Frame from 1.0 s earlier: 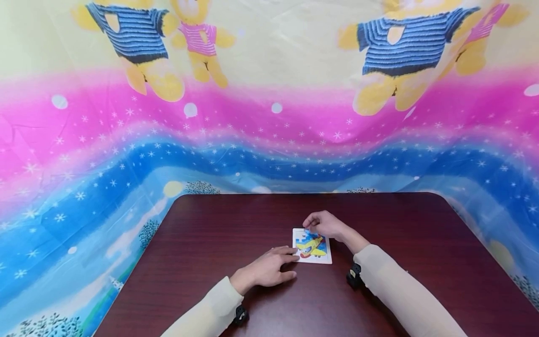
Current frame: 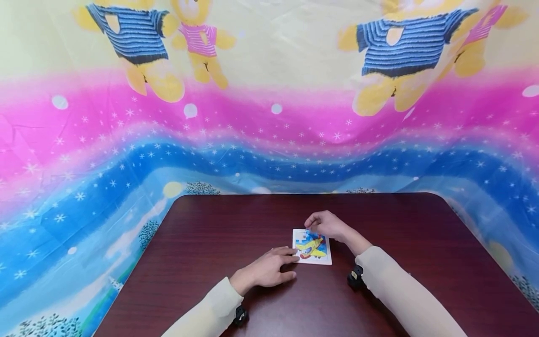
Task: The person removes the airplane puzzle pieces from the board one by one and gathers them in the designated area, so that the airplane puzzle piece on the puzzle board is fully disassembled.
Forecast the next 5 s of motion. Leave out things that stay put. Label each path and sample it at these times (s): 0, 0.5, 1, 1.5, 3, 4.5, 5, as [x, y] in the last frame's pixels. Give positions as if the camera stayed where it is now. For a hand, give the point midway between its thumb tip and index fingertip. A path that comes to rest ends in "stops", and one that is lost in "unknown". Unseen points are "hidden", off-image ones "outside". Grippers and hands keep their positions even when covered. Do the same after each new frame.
blue sky puzzle piece: [311, 236] [311, 235] [311, 235] [311, 234] [323, 233] [349, 232] [351, 233]
right hand: [312, 230] [314, 231] [314, 231] [315, 232] [327, 229] [353, 227] [355, 227]

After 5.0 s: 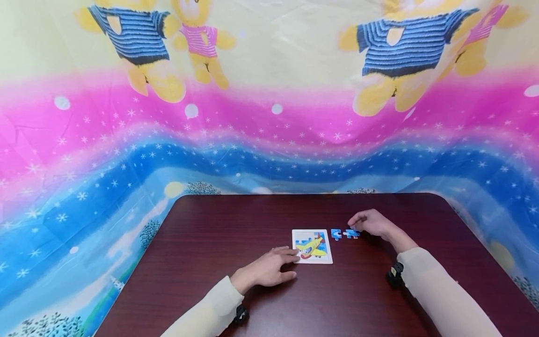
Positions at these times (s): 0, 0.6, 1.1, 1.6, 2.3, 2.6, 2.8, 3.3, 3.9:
right hand: [356, 227] [346, 226] [334, 227] [325, 231] [317, 235] stops

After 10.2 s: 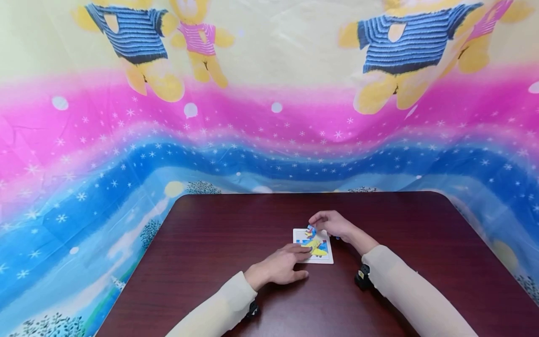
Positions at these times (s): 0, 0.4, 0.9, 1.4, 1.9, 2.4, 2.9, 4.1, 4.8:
airplane tail puzzle piece: [311, 231] [310, 231] [309, 234] [309, 233] [309, 234] [312, 232] [312, 231] [322, 228] [340, 226]
right hand: [316, 226] [315, 226] [314, 228] [313, 231] [312, 234] [316, 232] [317, 230] [326, 222] [343, 220]

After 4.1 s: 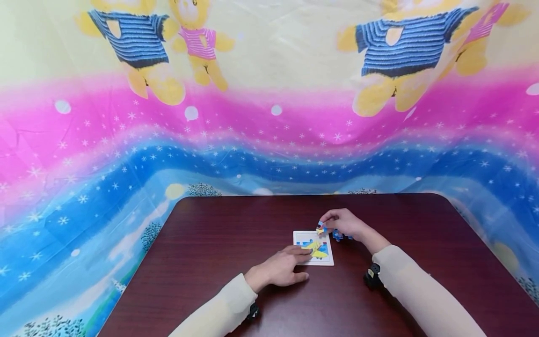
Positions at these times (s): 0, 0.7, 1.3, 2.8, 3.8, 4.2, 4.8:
airplane tail puzzle piece: [322, 229] [340, 228] [356, 229] [368, 234] stops
right hand: [326, 224] [343, 222] [358, 223] [371, 227] [360, 221] [350, 224] [333, 231]

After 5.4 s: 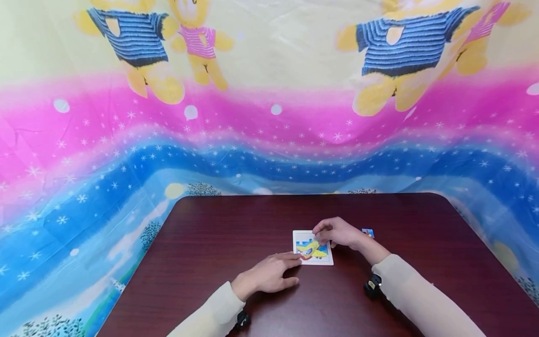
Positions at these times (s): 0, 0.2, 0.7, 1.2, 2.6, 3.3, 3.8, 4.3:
right hand: [319, 236] [314, 238] [307, 240] stops

